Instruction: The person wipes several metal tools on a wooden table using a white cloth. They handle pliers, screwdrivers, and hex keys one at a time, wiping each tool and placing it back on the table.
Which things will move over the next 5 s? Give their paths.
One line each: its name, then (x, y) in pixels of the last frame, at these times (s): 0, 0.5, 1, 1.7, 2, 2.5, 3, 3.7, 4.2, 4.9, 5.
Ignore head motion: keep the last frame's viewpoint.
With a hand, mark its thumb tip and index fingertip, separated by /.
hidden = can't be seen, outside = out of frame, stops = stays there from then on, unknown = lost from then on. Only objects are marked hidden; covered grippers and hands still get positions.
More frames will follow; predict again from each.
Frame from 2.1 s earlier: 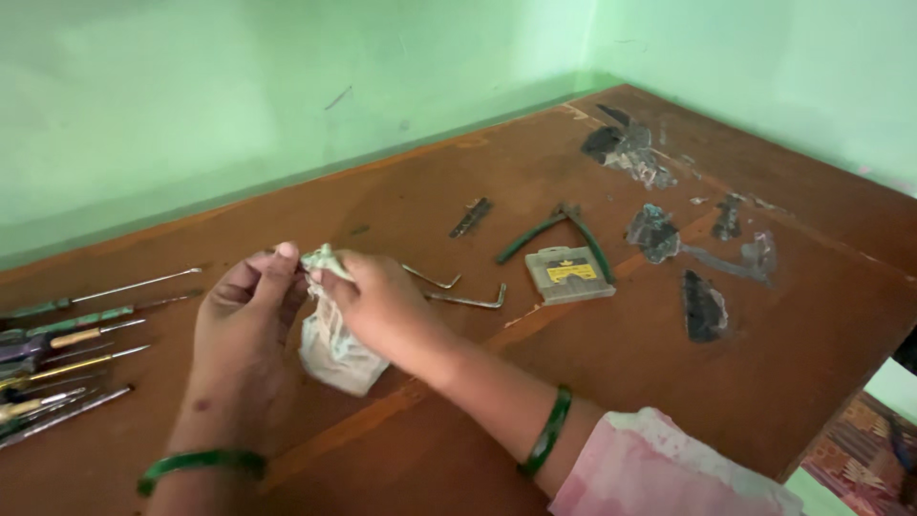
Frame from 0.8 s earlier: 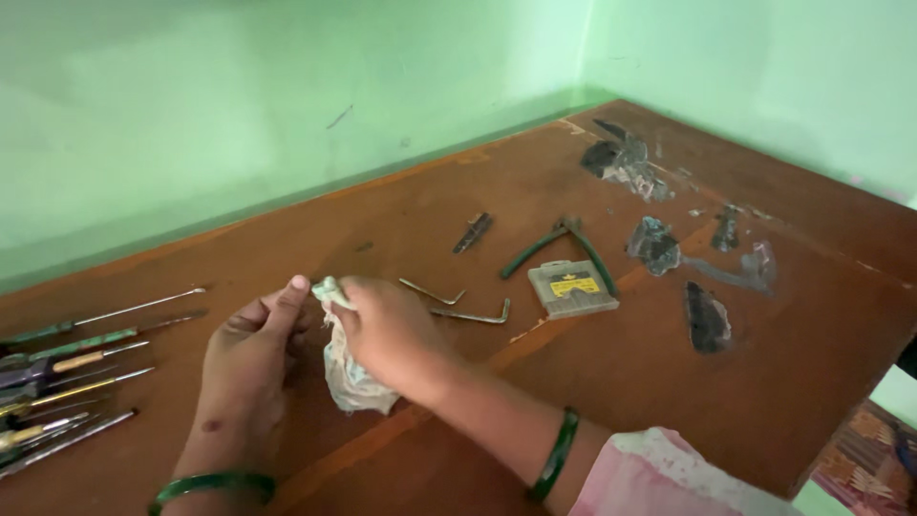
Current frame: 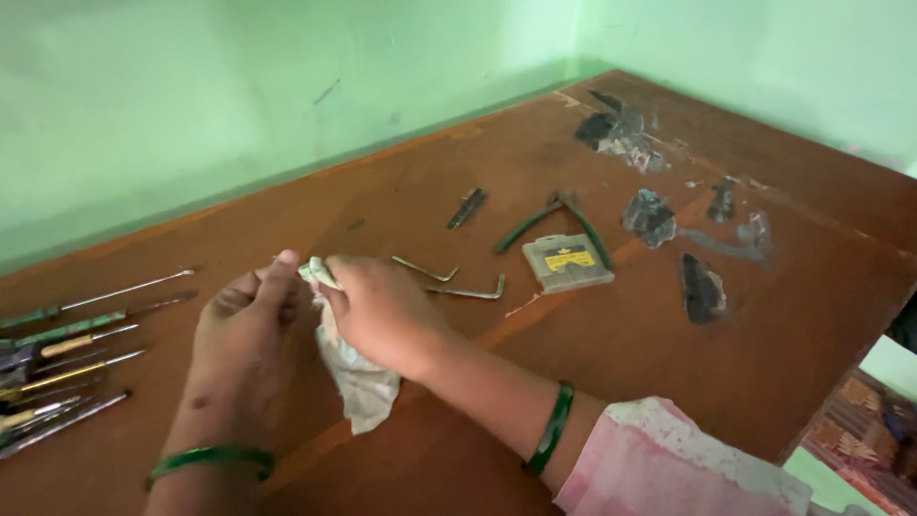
white cloth: (351, 365) (347, 363) (346, 371) (344, 319) (332, 330) (325, 345) (343, 360) (353, 362) (323, 359) (341, 378) (340, 378)
small dark hex key: (284, 259) (281, 258) (280, 259) (303, 267) (297, 264) (285, 257) hidden hidden hidden (261, 271) (257, 273)
left hand: (286, 258)/(294, 283) (288, 257)/(295, 286) (287, 261)/(300, 280) (290, 277)/(304, 271) (311, 285)/(318, 279) (288, 263)/(302, 271) (284, 266)/(291, 285) (282, 272)/(294, 283) (248, 263)/(263, 272) (237, 261)/(252, 274) (236, 263)/(251, 272)
right hand: (319, 290)/(337, 291) (317, 284)/(330, 280) (304, 283)/(317, 297) (375, 227)/(344, 251) (334, 264)/(330, 261) (312, 286)/(317, 264) (308, 285)/(324, 279) (310, 274)/(330, 282) (302, 288)/(297, 307) (286, 291)/(306, 292) (288, 290)/(308, 292)

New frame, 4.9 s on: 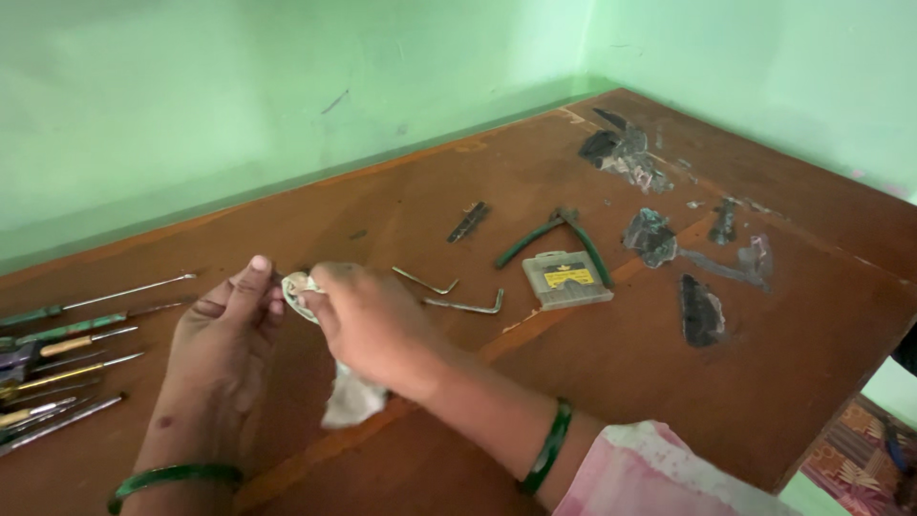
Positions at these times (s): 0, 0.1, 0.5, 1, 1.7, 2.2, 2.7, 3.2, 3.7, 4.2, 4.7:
white cloth: (348, 384) (348, 384) (320, 373) (300, 381) (318, 381) (309, 401) (318, 421) (272, 443) (306, 429) (282, 449) outside
small dark hex key: (275, 274) (271, 275) (275, 276) (275, 282) (269, 297) (272, 310) (257, 354) (255, 334) (249, 362) (196, 391) outside
left hand: (252, 263)/(266, 277) (251, 265)/(264, 274) (251, 270)/(265, 269) (255, 270)/(258, 245) (230, 282)/(231, 249) (238, 296)/(241, 277) (250, 369)/(240, 361) (253, 373)/(259, 356) (234, 362)/(236, 373) (176, 387)/(180, 389) outside
right hand: (299, 295)/(318, 297) (301, 294)/(320, 297) (302, 291)/(303, 311) (298, 283)/(283, 305) (318, 308)/(300, 312) (286, 326)/(287, 321) (261, 337)/(279, 341) (252, 340)/(236, 348) (267, 373)/(263, 361) (223, 399)/(215, 397) outside

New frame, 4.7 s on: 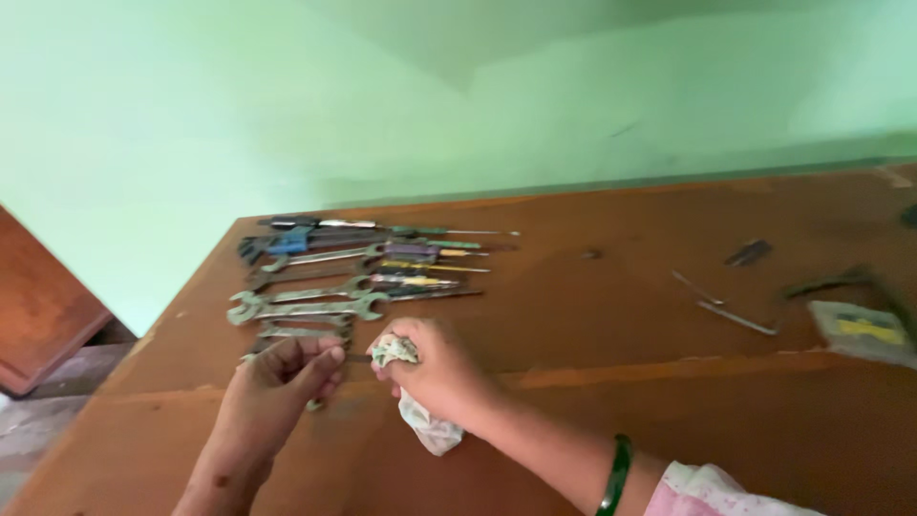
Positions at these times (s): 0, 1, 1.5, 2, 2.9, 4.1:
white cloth: (420, 409) (289, 406) (291, 403) (290, 370) (552, 315) (663, 293)
small dark hex key: (357, 357) (259, 396) (265, 392) (278, 418) (278, 418) hidden
left hand: (332, 354)/(337, 356) (256, 407)/(257, 393) (259, 401)/(257, 391) (264, 381)/(268, 368) (534, 349)/(522, 367) (638, 296)/(646, 271)
right hand: (384, 365)/(380, 358) (285, 414)/(290, 400) (290, 410)/(293, 394) (280, 377)/(284, 354) (573, 251)/(563, 252) (682, 300)/(668, 278)

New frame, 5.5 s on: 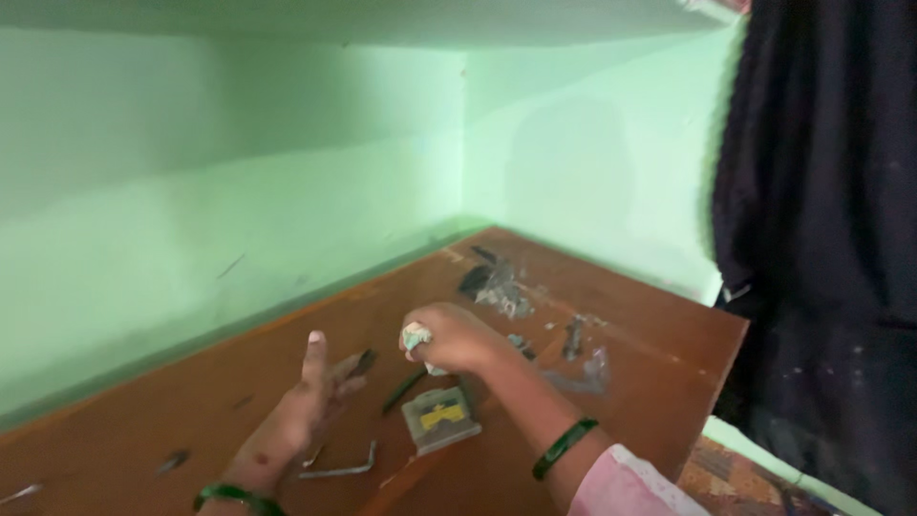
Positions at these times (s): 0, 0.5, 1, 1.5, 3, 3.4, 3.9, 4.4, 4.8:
white cloth: (418, 341) (382, 361) (409, 360) (447, 347) (277, 432) (238, 415) (223, 422) (141, 456) (140, 448)
thin silver hex key: (311, 460) (311, 460) hidden hidden hidden (228, 444) (168, 446) (129, 475) (132, 464)
left hand: (316, 339)/(354, 361) (293, 332)/(342, 355) (308, 333)/(351, 356) (333, 318)/(376, 340) (247, 427)/(256, 402) (213, 464)/(220, 448) (171, 473)/(174, 468) (127, 494)/(129, 483) (129, 484)/(136, 468)
right hand: (409, 356)/(405, 346) (380, 374)/(360, 367) (411, 372)/(388, 365) (439, 350)/(424, 347) (285, 438)/(285, 425) (232, 426)/(222, 411) (256, 386)/(255, 382) (163, 452)/(149, 428) (166, 445)/(158, 435)

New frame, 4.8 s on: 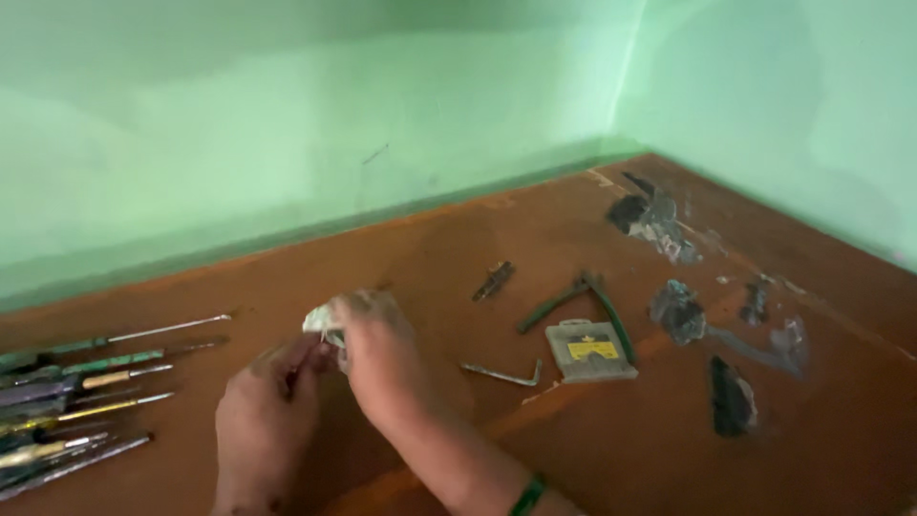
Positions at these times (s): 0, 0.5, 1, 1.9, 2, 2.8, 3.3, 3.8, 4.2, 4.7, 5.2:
white cloth: (324, 324) (375, 335) (335, 333) (339, 360) (340, 361) (327, 364) (311, 384) (304, 384) (302, 375) (312, 372) (325, 356)
thin silver hex key: (321, 337) (316, 307) hidden hidden hidden hidden (284, 342) (277, 330) hidden hidden hidden
left hand: (313, 352)/(317, 339) (312, 350)/(314, 335) (325, 365)/(320, 354) (298, 335)/(303, 332) (304, 339)/(308, 326) (275, 340)/(288, 344) (263, 338)/(268, 353) (256, 333)/(261, 347) (260, 331)/(262, 346) (275, 334)/(278, 345) (297, 332)/(301, 344)
right hand: (344, 326)/(338, 316) (384, 316)/(371, 315) (341, 327)/(325, 333) (346, 315)/(321, 341) (339, 323)/(325, 336) (336, 325)/(322, 346) (314, 363)/(305, 349) (300, 363)/(290, 331) (297, 355)/(295, 306) (305, 346)/(305, 302) (321, 334)/(321, 281)

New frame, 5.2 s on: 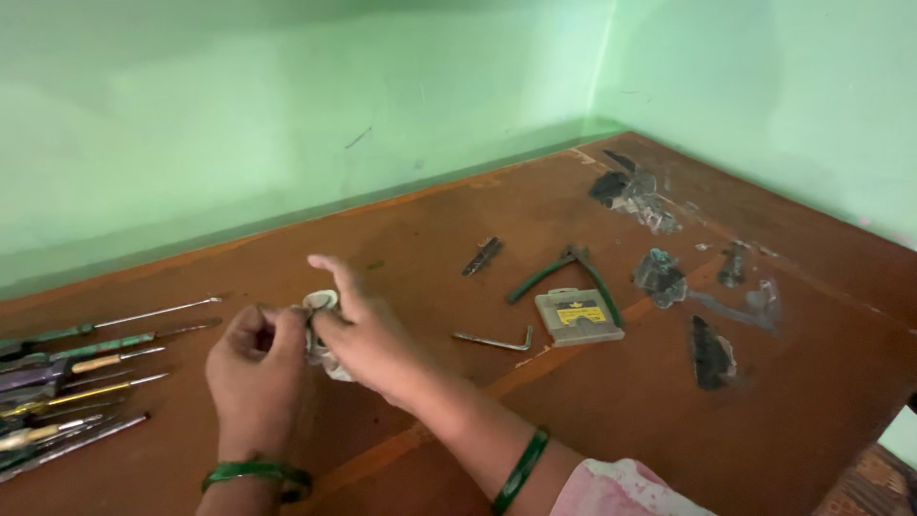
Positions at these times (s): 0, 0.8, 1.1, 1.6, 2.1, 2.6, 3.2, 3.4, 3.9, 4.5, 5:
white cloth: (321, 335) (285, 353) (308, 349) (320, 311) (335, 308) (357, 292) (333, 317) (330, 312) (329, 314) (328, 300) (317, 322)
thin silver hex key: hidden (240, 293) (221, 296) (266, 302) (308, 308) (345, 314) (319, 324) (309, 328) (281, 339) (270, 323) hidden
left hand: (292, 313)/(297, 325) (252, 307)/(269, 316) (232, 307)/(232, 316) (297, 328)/(288, 324) (315, 336)/(321, 330) (338, 336)/(342, 328) (309, 324)/(310, 312) (317, 331)/(313, 310) (316, 298)/(302, 294) (302, 288)/(285, 297) (275, 314)/(274, 306)
right hand: (317, 313)/(314, 262) (287, 346)/(289, 266) (318, 326)/(324, 282) (321, 301)/(319, 280) (333, 305)/(324, 270) (351, 266)/(345, 267) (356, 271)/(329, 287) (342, 294)/(321, 302) (330, 307)/(323, 302) (322, 300)/(322, 287) (308, 297)/(310, 308)

